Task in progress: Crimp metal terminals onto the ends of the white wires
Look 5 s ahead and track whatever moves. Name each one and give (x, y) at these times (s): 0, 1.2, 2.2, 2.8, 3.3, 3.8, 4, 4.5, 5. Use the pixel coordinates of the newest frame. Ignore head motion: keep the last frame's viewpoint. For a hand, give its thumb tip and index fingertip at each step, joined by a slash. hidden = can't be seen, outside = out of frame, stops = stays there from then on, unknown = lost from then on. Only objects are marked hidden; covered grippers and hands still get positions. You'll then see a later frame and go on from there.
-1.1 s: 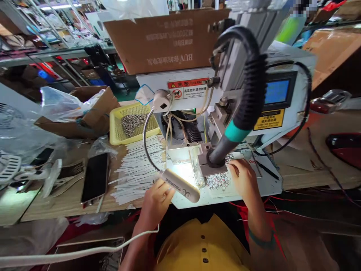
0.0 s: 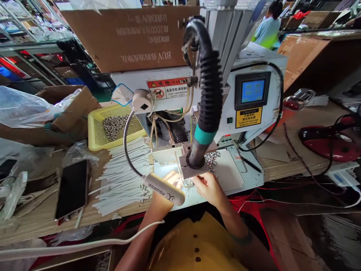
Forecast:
white wire: hidden hidden (121, 176) (177, 182) (177, 182) (176, 182) (138, 189) hidden hidden
white wire: hidden hidden hidden hidden hidden hidden hidden (132, 176) (174, 181)
left hand: (182, 179)/(185, 188) (162, 189)/(161, 199) (128, 175)/(133, 171) (182, 178)/(178, 192) (182, 179)/(173, 191) (181, 181)/(179, 191) (144, 187)/(149, 186) (139, 179)/(145, 177) (166, 178)/(172, 184)
right hand: (191, 177)/(195, 185) (204, 175)/(203, 180) (208, 173)/(205, 174) (190, 176)/(196, 183) (190, 177)/(196, 182) (193, 178)/(196, 186) (219, 161)/(216, 165) (219, 162)/(223, 163) (200, 175)/(198, 179)

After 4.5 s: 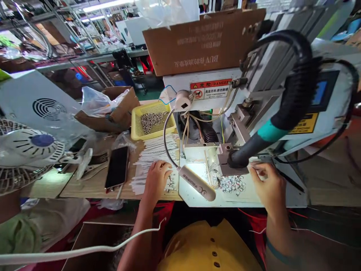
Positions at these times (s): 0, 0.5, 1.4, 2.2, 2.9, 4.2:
white wire: (162, 166) (200, 177) (204, 179) (161, 172) hidden hidden
white wire: hidden hidden hidden hidden (154, 165) (202, 180)
left hand: (168, 169)/(172, 169) (193, 173)/(197, 180) (209, 177)/(201, 185) (165, 175)/(168, 171) (162, 171)/(163, 172) (207, 176)/(208, 184)
right hand: (251, 168)/(255, 171) (229, 177)/(226, 181) (218, 177)/(222, 183) (254, 166)/(252, 168) (248, 174)/(246, 176) (217, 176)/(223, 184)

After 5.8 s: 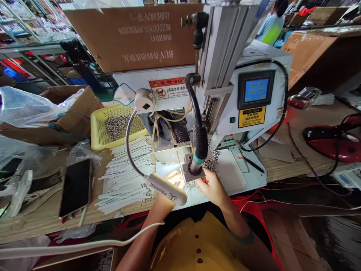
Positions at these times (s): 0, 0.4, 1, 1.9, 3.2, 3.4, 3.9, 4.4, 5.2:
white wire: (179, 183) (179, 182) (130, 191) hidden hidden hidden hidden hidden hidden
white wire: hidden hidden hidden (178, 182) (177, 185) (123, 188) hidden hidden hidden
left hand: (188, 178)/(182, 189) (177, 183)/(181, 191) (136, 184)/(140, 183) (184, 178)/(184, 187) (167, 183)/(169, 191) (130, 190)/(135, 184) (142, 176)/(148, 176) (138, 177)/(145, 177) (139, 179)/(145, 180)
right hand: (193, 177)/(199, 182) (197, 181)/(199, 188) (220, 165)/(218, 165) (192, 175)/(197, 184) (199, 182)/(197, 188) (220, 168)/(217, 169) (217, 170)/(216, 169) (212, 176)/(210, 173) (213, 176)/(211, 174)

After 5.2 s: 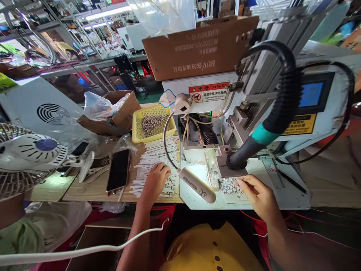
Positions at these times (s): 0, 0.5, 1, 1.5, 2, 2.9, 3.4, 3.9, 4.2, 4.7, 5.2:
white wire: hidden (165, 169) (203, 180) (203, 182) (203, 182) hidden hidden hidden hidden hidden hidden
white wire: hidden hidden hidden hidden hidden hidden (168, 172) (202, 180) (202, 181) (202, 182) hidden
left hand: (166, 172)/(170, 174) (166, 170)/(172, 169) (209, 178)/(209, 187) (207, 178)/(202, 188) (206, 178)/(201, 188) (171, 173)/(174, 174) (169, 172)/(175, 173) (208, 178)/(208, 190) stops
right hand: (239, 182)/(236, 181) (237, 181)/(232, 181) (218, 177)/(222, 187) (216, 178)/(223, 186) (217, 178)/(222, 184) (245, 184)/(248, 187) (237, 182)/(234, 183) (217, 177)/(222, 186) (217, 178)/(223, 186) (217, 179)/(223, 186) (226, 188)/(225, 194)

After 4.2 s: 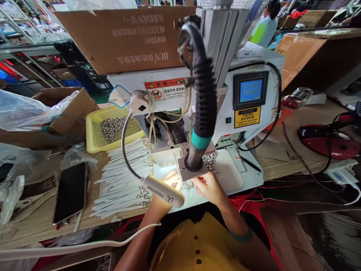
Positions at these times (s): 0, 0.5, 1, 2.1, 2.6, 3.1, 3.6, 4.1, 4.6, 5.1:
white wire: hidden hidden hidden (125, 173) (176, 183) (177, 184) (175, 183) (126, 195) hidden hidden
white wire: hidden hidden hidden hidden hidden hidden hidden hidden (126, 170) (177, 183)
right hand: (190, 177)/(196, 183) (190, 178)/(196, 183) (199, 186)/(198, 192) (207, 177)/(208, 181) (190, 177)/(196, 184) (191, 178)/(196, 183) (192, 181)/(194, 188) (218, 176)/(219, 177) (215, 182)/(212, 178) (195, 177)/(196, 184)

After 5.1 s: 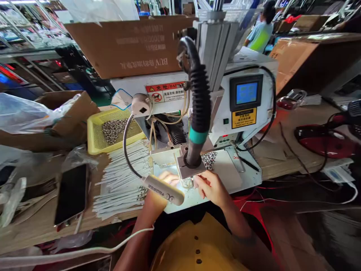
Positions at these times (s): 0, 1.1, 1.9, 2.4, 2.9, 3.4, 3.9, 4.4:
white wire: (177, 183) (177, 184) (177, 184) (177, 184) (156, 196) (128, 191) hidden hidden
left hand: (173, 179)/(176, 185) (181, 179)/(180, 191) (184, 179)/(177, 193) (180, 180)/(178, 191) (159, 189)/(162, 192) (134, 187)/(137, 186) (133, 174)/(136, 172) (129, 173)/(136, 171)
right hand: (194, 177)/(196, 184) (190, 177)/(196, 184) (191, 177)/(196, 185) (190, 178)/(196, 183) (207, 175)/(205, 180) (213, 169)/(212, 168) (216, 167)/(215, 164) (214, 169)/(213, 167)

